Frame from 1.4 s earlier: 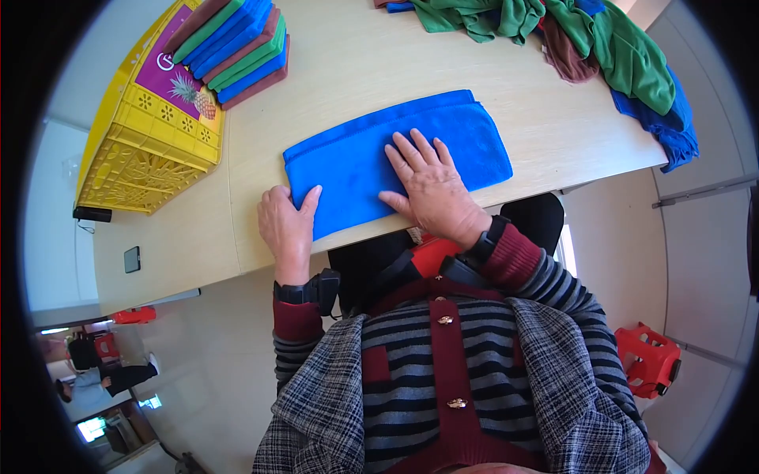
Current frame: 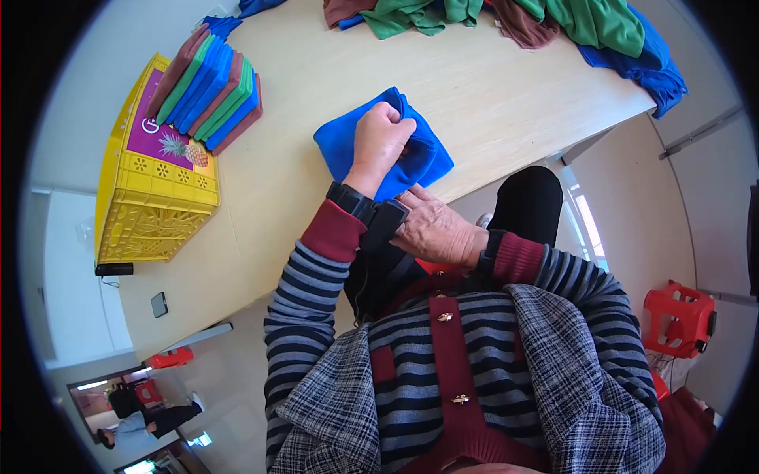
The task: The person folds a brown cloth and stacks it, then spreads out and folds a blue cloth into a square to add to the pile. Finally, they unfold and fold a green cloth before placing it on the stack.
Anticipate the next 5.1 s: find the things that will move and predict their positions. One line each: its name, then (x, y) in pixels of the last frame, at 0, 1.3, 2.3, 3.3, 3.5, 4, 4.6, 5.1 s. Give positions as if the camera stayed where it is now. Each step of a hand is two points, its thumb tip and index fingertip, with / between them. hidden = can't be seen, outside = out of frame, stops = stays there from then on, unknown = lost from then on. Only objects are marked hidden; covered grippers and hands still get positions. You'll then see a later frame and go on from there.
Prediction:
blue cloth: (389, 145) (371, 154) (369, 157) (379, 148) (373, 152) (374, 156) (376, 155) (367, 162)
left hand: (414, 117)/(399, 124) (378, 174)/(357, 141) (377, 206)/(375, 173) (372, 236)/(377, 205) (367, 231)/(374, 201) (363, 218)/(360, 193) (374, 220)/(374, 191) (413, 234)/(413, 204)

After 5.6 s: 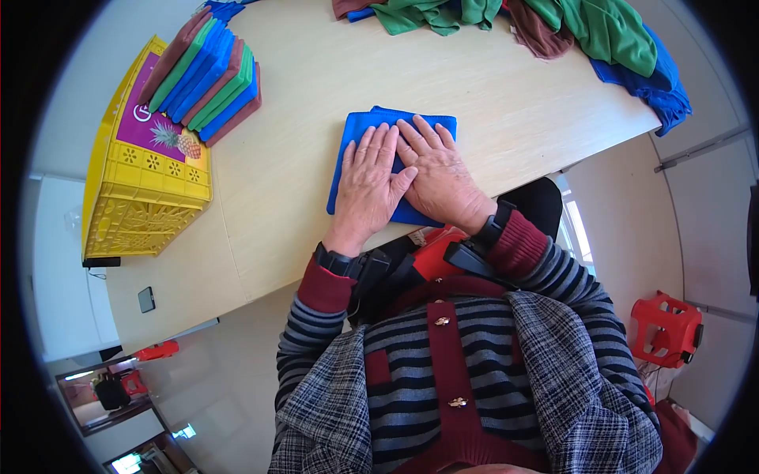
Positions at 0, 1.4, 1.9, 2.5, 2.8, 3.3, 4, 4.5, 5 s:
blue cloth: (391, 164) (389, 168) (389, 166) (385, 164) (384, 165) (384, 166) (390, 165) (373, 169) (376, 165)
left hand: (411, 169)/(393, 132) (388, 190)/(369, 151) (406, 218)/(386, 173) (399, 238)/(394, 207) (397, 235)/(397, 206) (383, 230)/(381, 208) (373, 223)/(366, 198) (376, 204)/(364, 182) (392, 177)/(364, 140)
right hand: (393, 176)/(394, 131) (411, 143)/(409, 110) (378, 169)/(369, 134) (367, 184)/(350, 151) (371, 165)/(356, 133) (386, 180)/(375, 142) (429, 177)/(428, 138) (382, 167)/(376, 126) (375, 172)/(383, 128)

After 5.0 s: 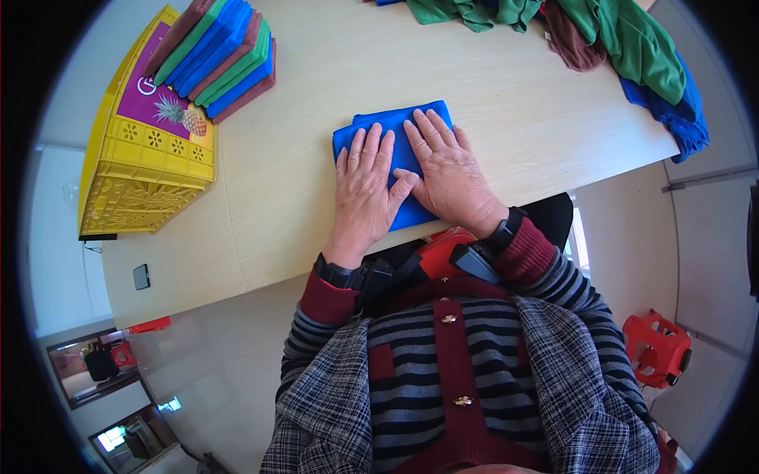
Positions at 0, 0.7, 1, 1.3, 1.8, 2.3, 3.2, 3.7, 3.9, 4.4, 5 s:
left hand: (415, 178)/(388, 135) (405, 180)/(371, 139) (406, 187)/(380, 148) (410, 195)/(392, 155) (409, 195)/(394, 153) (407, 197)/(392, 155) (403, 172)/(374, 133) (387, 176)/(346, 142) (406, 222)/(388, 174) (321, 193)/(304, 159) (374, 201)/(349, 165)
right hand: (397, 171)/(409, 124) (427, 172)/(450, 127) (430, 169)/(443, 124) (407, 175)/(415, 129) (416, 185)/(433, 135) (392, 174)/(400, 127) (393, 168)/(397, 124) (393, 169)/(399, 125) (394, 169)/(400, 124) (409, 216)/(415, 168) (354, 204)/(356, 151)

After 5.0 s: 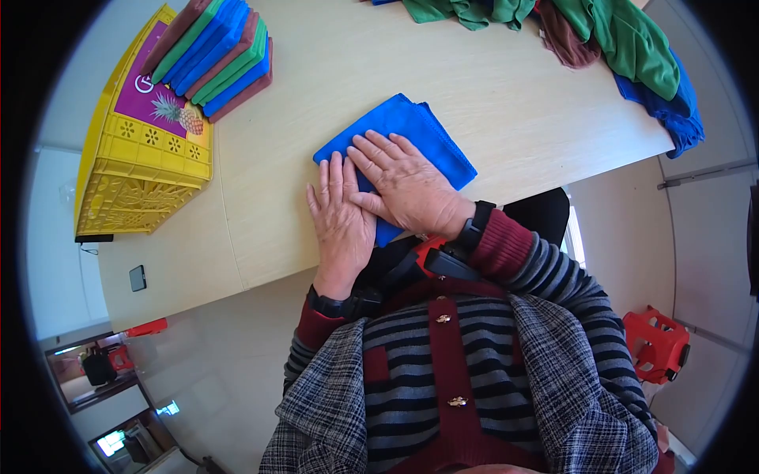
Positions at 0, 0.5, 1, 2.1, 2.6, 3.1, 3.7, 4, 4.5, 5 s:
blue cloth: (395, 166) (391, 167) (393, 167) (392, 164) (394, 166) (365, 194) (281, 214) (187, 33) (179, 11) (176, 17)
left hand: (372, 196)/(346, 161) (371, 193)/(345, 160) (402, 176)/(370, 138) (396, 203)/(366, 160) (389, 214)/(359, 173) (345, 278)/(346, 267) (254, 234)/(257, 211) (139, 36)/(152, 28) (156, 23)/(167, 20) (165, 31)/(185, 28)
right hand: (352, 199)/(353, 147) (397, 158)/(403, 114) (409, 152)/(416, 110) (371, 170)/(371, 128) (413, 148)/(418, 106) (376, 179)/(374, 135) (422, 193)/(410, 163) (472, 175)/(465, 152) (468, 172)/(467, 146) (474, 169)/(473, 146)

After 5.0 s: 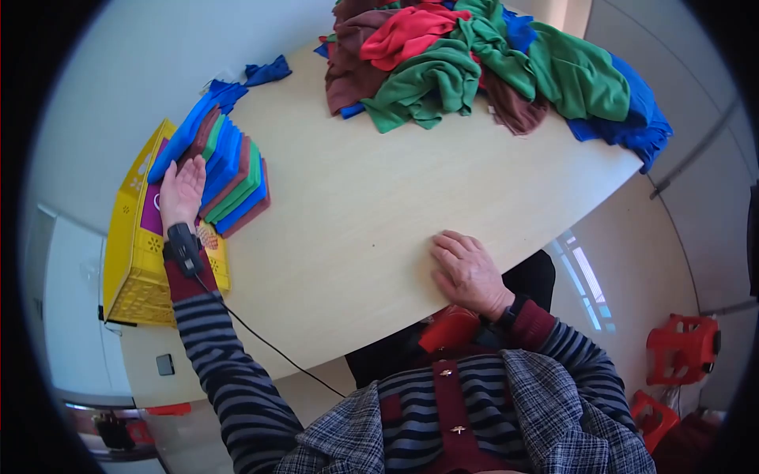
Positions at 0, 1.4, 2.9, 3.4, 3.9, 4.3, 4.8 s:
green cloth: (553, 73) (543, 50) (396, 337) (372, 278) (339, 264) (349, 270) (358, 277)
left hand: (174, 161)/(190, 159) (345, 311)/(345, 314) (353, 372)/(346, 363) (266, 291)/(262, 283) (249, 318)/(241, 315) (286, 359)/(274, 356) (272, 355)/(272, 353)
right hand: (438, 269)/(434, 250) (530, 23)/(528, 26) (492, 336)/(486, 331) (519, 123)/(517, 118) (528, 188)/(526, 186) (518, 229)/(515, 226) (528, 245)/(525, 241)

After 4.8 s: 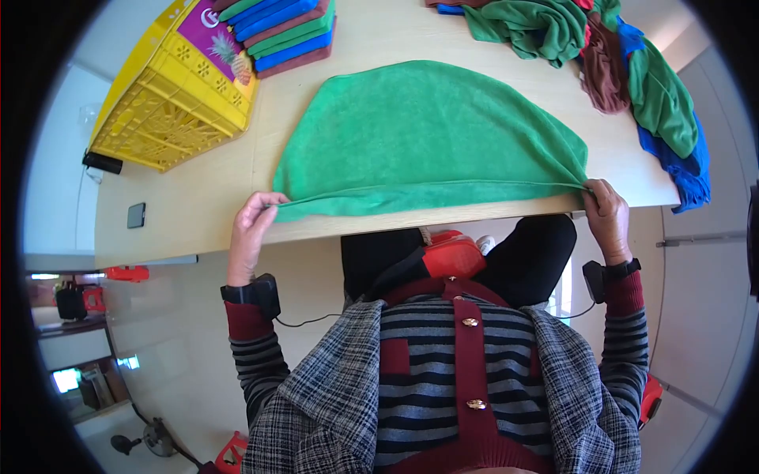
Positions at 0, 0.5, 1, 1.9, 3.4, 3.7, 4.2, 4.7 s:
green cloth: (427, 140) (441, 149) (456, 158) (471, 153) (464, 155) (461, 154) (459, 154) (452, 156)
left hand: (277, 206)/(277, 205) (237, 198)/(237, 197) (230, 194)/(230, 198) (204, 201)/(207, 194) (469, 138)/(470, 136) (464, 132)/(466, 133) (463, 138)/(463, 137) (460, 140)/(448, 115)
right hand: (588, 192)/(589, 187) (592, 209)/(593, 203) (600, 214)/(601, 211) (638, 197)/(635, 190) (486, 149)/(481, 138) (484, 149)/(480, 139) (472, 147)/(470, 133) (463, 148)/(448, 136)

